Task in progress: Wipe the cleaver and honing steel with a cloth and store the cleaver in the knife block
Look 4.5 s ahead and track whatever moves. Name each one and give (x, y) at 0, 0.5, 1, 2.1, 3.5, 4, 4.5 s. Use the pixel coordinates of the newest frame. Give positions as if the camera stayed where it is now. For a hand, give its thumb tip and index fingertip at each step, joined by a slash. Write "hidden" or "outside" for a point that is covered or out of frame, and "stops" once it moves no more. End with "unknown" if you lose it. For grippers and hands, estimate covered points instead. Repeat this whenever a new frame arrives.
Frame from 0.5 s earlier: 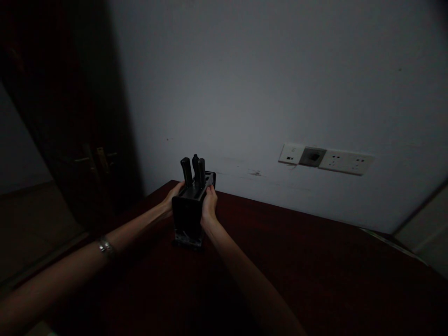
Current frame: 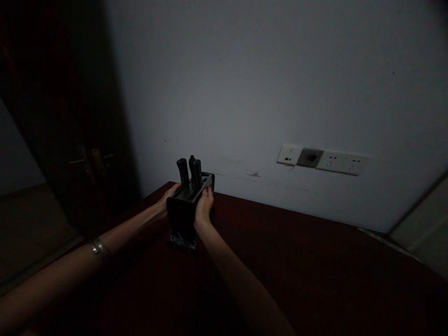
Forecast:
black cloth with white edge: hidden hidden hidden outside (222, 290) (154, 292) (150, 306)
left hand: (184, 185)/(190, 185) (178, 179)/(184, 181) (164, 128)/(168, 127) outside unknown

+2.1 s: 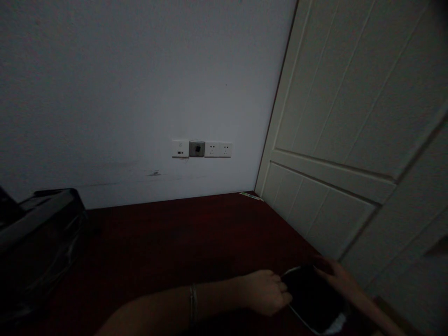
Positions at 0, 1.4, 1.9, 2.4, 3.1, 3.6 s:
black cloth with white edge: (315, 299) outside outside outside outside outside
right hand: (315, 266)/(310, 259) (108, 312)/(121, 288) outside (80, 321)/(82, 301) (194, 247)/(194, 237) (194, 247)/(194, 237)

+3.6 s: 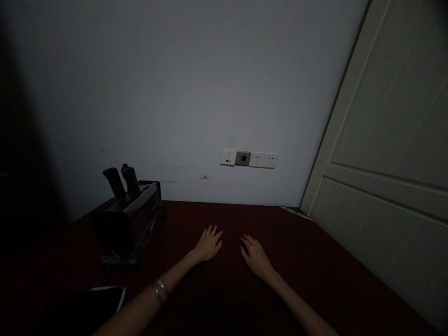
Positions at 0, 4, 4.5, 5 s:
steel cleaver with black handle: (115, 184) (96, 173) (92, 164) (62, 136)
left hand: (222, 242)/(223, 232) (95, 150)/(102, 147) (88, 129)/(96, 128) (49, 77)/(68, 82)

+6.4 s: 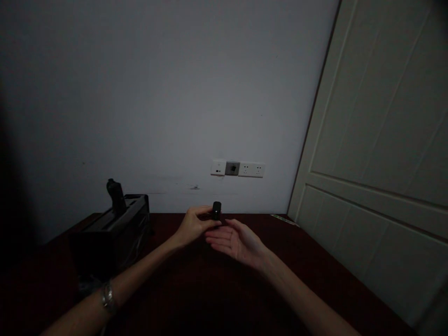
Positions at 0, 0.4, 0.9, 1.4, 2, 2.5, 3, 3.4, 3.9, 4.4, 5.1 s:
black cloth with white edge: outside outside outside outside outside outside (91, 322) (189, 211) (222, 236) (226, 246) (223, 227)
steel cleaver with black handle: (216, 212) (219, 230) (218, 229) (218, 227) (226, 237) (229, 247) (227, 249) (220, 258) (223, 257) (220, 246) (222, 258)
left hand: (221, 222)/(221, 214) (217, 235)/(227, 226) (219, 253)/(230, 244) (218, 262)/(229, 246) (95, 309)/(106, 304) outside (108, 278)/(95, 292) (191, 192)/(188, 193) (218, 226)/(221, 217) (234, 263)/(240, 242) (233, 243)/(236, 222)
right hand: (225, 220)/(213, 230) (224, 220)/(218, 228) (219, 225)/(217, 237) (223, 226)/(217, 238) (234, 245)/(234, 248) (236, 259)/(235, 259) (236, 260)/(234, 262) (230, 266)/(226, 272) (232, 264)/(226, 270) (232, 264)/(227, 275) (234, 266)/(226, 279)

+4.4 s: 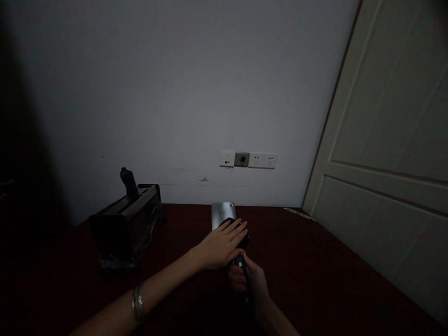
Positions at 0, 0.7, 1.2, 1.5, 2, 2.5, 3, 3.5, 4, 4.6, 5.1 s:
black cloth with white edge: (234, 234) (230, 216) (236, 226) (233, 221) (231, 217) (231, 213) (238, 219) (232, 218) (227, 228) (228, 233) (230, 233)
steel cleaver with black handle: (227, 233) (230, 245) (231, 235) (233, 241) (230, 244) (229, 244) (234, 239) (232, 245) (232, 242) stops
left hand: (242, 251)/(249, 231) (241, 231)/(244, 210) (243, 244)/(251, 221) (240, 242)/(247, 213) (240, 237)/(247, 212) (242, 228)/(245, 206) (246, 233)/(249, 210) (237, 231)/(240, 209) (230, 237)/(236, 213) (229, 246)/(236, 220) (233, 247)/(239, 221)

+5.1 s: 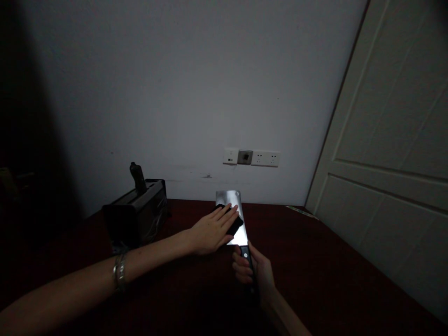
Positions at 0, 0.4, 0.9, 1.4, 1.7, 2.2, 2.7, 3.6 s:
black cloth with white edge: (230, 221) (234, 219) (233, 211) (234, 209) (234, 215) (238, 221) (231, 198) (218, 192)
left hand: (233, 238)/(240, 214) (239, 236)/(245, 213) (241, 228)/(243, 206) (241, 225)/(244, 203) (243, 230)/(247, 209) (249, 243)/(256, 220) (240, 211)/(243, 193) (220, 204)/(225, 186)

